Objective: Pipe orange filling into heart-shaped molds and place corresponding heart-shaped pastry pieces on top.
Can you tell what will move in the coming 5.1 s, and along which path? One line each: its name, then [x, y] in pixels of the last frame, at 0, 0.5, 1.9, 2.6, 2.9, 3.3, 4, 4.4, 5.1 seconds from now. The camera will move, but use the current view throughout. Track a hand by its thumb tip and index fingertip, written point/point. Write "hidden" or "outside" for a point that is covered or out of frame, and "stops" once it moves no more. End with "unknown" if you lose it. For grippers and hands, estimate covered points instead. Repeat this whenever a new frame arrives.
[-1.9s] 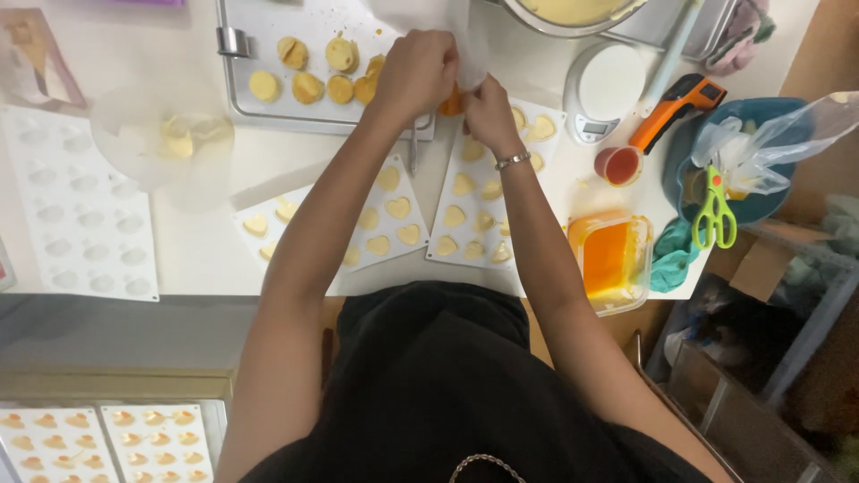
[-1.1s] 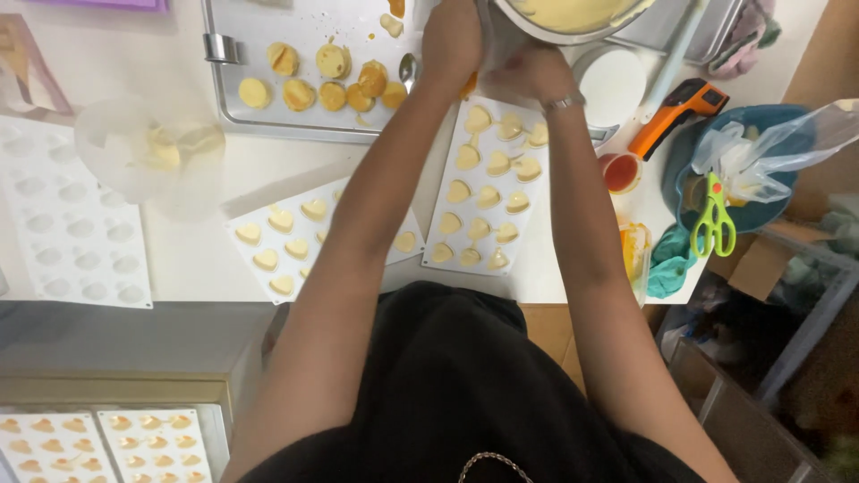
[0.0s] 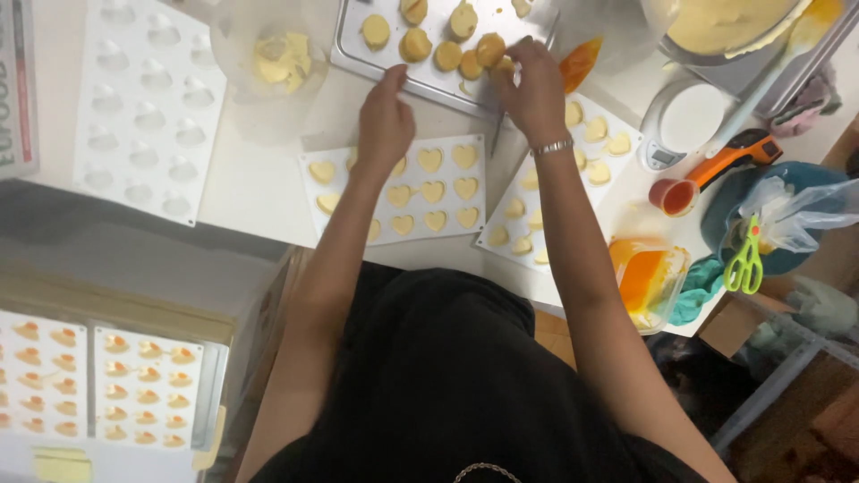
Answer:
stack of round pastry slices: [502, 66] [488, 44] [395, 202] [400, 412] [351, 443] outside outside outside outside
round yellow pastry slice: hidden hidden hidden hidden [359, 435] [229, 475] [63, 436] stops
left hand: [394, 98]/[402, 67] [448, 62]/[448, 42] [382, 181]/[399, 174] [399, 345]/[408, 331] [351, 401]/[359, 384] [250, 456]/[238, 443] outside outside outside
right hand: [503, 70]/[506, 54] [484, 65]/[480, 33] [442, 168]/[450, 138] [411, 402]/[409, 394] [369, 428]/[365, 420] [243, 463]/[236, 457] [63, 422]/[61, 418] stops

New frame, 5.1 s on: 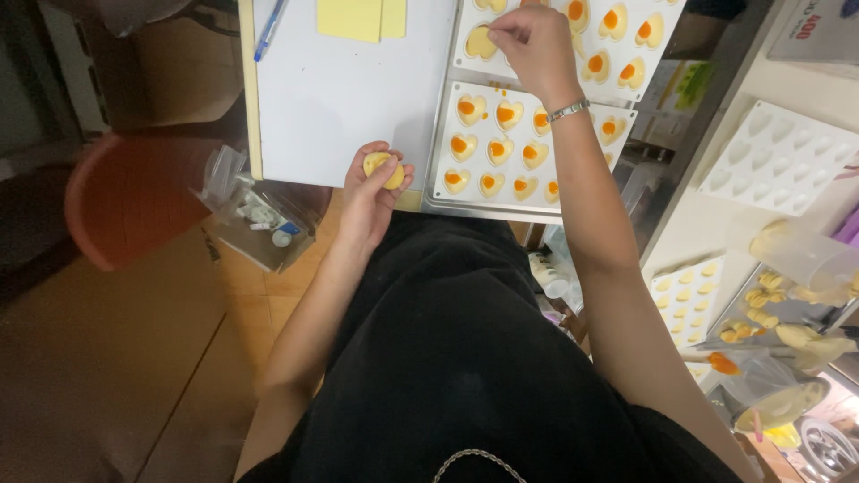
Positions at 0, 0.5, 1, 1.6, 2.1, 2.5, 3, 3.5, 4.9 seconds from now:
stack of round pastry slices: [384, 169] [383, 169] [382, 169] [384, 167] [421, 142] [515, 167] [487, 163] [436, 151] [417, 144]
round yellow pastry slice: hidden hidden hidden hidden hidden hidden hidden [479, 151] [523, 50]
left hand: [391, 160]/[384, 147] [389, 159]/[384, 146] [391, 160]/[383, 147] [388, 157]/[384, 144] [410, 125]/[421, 112] [522, 147]/[537, 145] [471, 144]/[479, 128] [448, 147]/[445, 131] [426, 137]/[422, 124]
right hand: [491, 32]/[495, 29] [489, 25]/[496, 24] [482, 32]/[494, 32] [488, 29]/[505, 30] [481, 111]/[485, 97] [496, 184]/[515, 145] [495, 191]/[510, 159] [472, 155]/[474, 140] [527, 38]/[526, 33]

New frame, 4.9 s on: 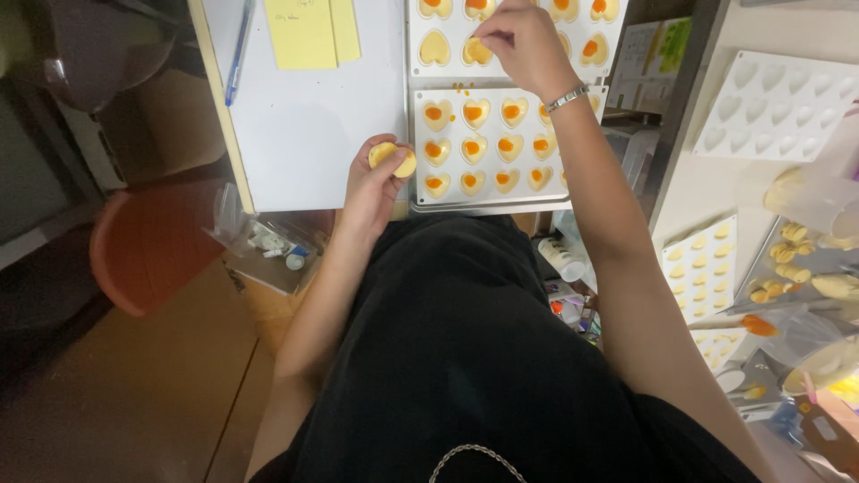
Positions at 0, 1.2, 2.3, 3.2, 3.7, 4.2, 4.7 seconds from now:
stack of round pastry slices: [392, 160] [390, 164] [394, 161] [459, 148] [428, 148] [389, 170] [391, 166]
round yellow pastry slice: hidden hidden hidden [499, 148] [555, 84] [517, 38] [516, 44]
left hand: [399, 152]/[394, 139] [397, 156]/[390, 142] [398, 152]/[393, 140] [463, 138]/[466, 126] [414, 132]/[431, 130] [376, 158]/[390, 151] [377, 152]/[391, 146]
right hand: [482, 38]/[480, 34] [480, 41]/[491, 37] [489, 32]/[498, 39] [493, 157]/[491, 145] [548, 94]/[556, 88] [521, 33]/[522, 25] [518, 34]/[517, 28]

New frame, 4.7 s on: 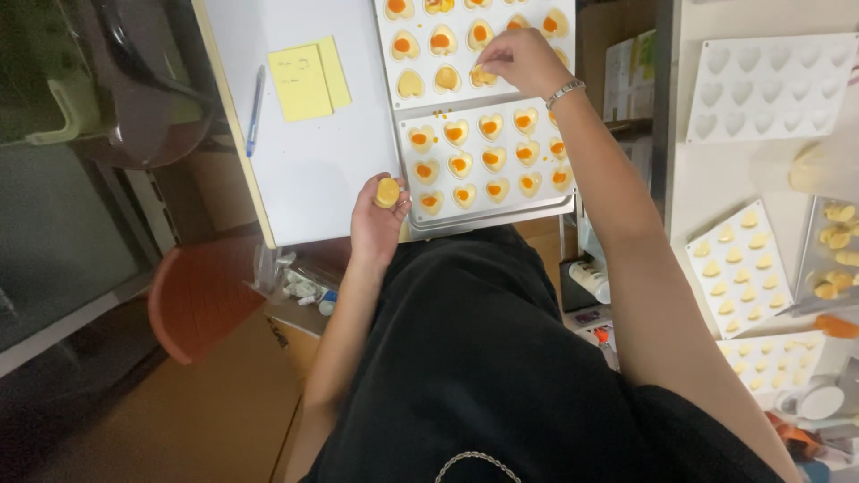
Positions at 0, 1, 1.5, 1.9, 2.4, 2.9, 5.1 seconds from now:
stack of round pastry slices: [387, 193] [391, 191] [393, 191] [396, 192] [396, 193] [417, 175] [438, 183]
left hand: [372, 182]/[385, 177] [377, 180]/[390, 174] [379, 181]/[392, 176] [381, 181]/[396, 177] [381, 184]/[395, 178] [398, 168]/[417, 158] [430, 172]/[442, 166]
right hand: [484, 67]/[482, 63] [499, 74]/[487, 67] [495, 81]/[481, 74] [501, 84]/[492, 74] [493, 83]/[481, 77] [500, 86]/[490, 77] unknown

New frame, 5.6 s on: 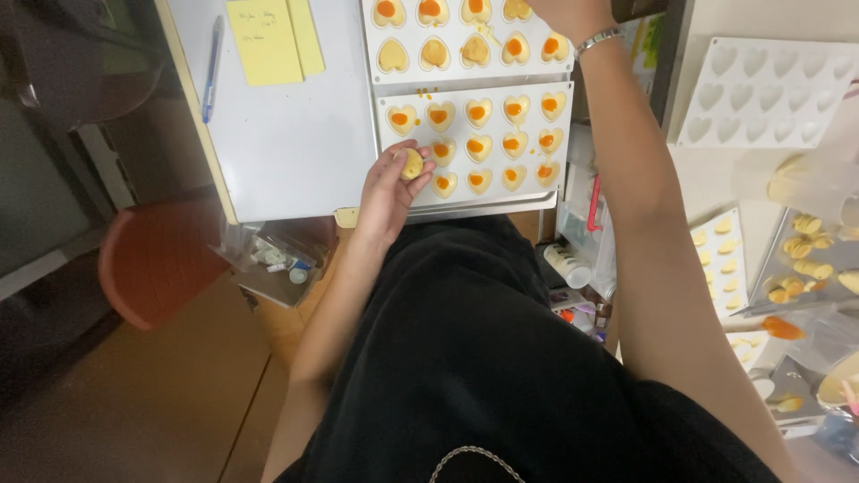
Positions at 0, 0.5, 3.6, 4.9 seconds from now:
stack of round pastry slices: [411, 164] [414, 152] [428, 153] [439, 155]
left hand: [402, 151]/[417, 146] [397, 146]/[418, 127] [411, 146]/[429, 129] [435, 149]/[448, 136]

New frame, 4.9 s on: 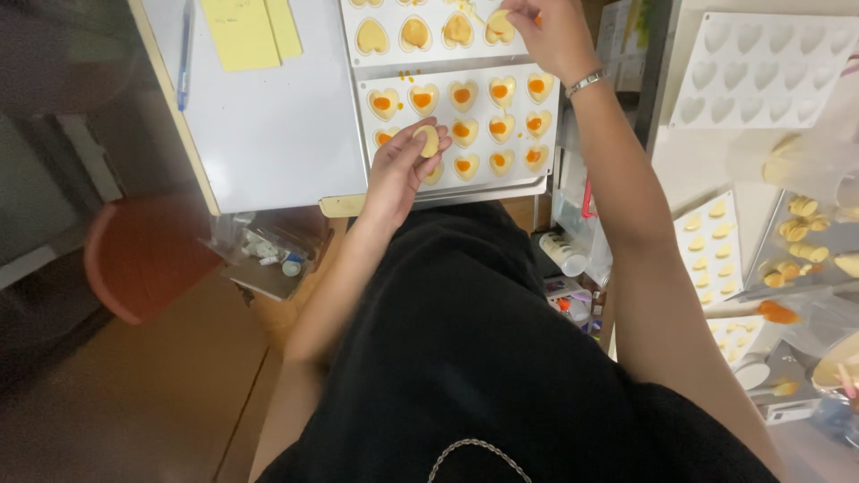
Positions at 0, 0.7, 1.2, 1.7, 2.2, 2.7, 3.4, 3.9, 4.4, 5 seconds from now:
stack of round pastry slices: [425, 141] [424, 143] [421, 142] [421, 144] [422, 143] [441, 133] [463, 135] [468, 132] [461, 133] [450, 134]
round yellow pastry slice: hidden hidden hidden hidden hidden hidden hidden hidden [485, 116] [540, 22]
left hand: [421, 134]/[435, 121] [417, 135]/[433, 123] [417, 135]/[433, 124] [417, 136]/[434, 126] [412, 135]/[433, 124] [430, 132]/[444, 115] [454, 138]/[464, 122] [463, 141]/[463, 132] [448, 139]/[449, 133] [440, 138]/[438, 128]
right hand: [513, 17]/[508, 6] [504, 20]/[516, 13] [517, 24]/[511, 19] [516, 30]/[508, 29] [524, 29]/[516, 28] [465, 132]/[465, 100] [469, 152]/[469, 127] [472, 149]/[472, 129] [496, 113]/[494, 95] [546, 17]/[545, 7]

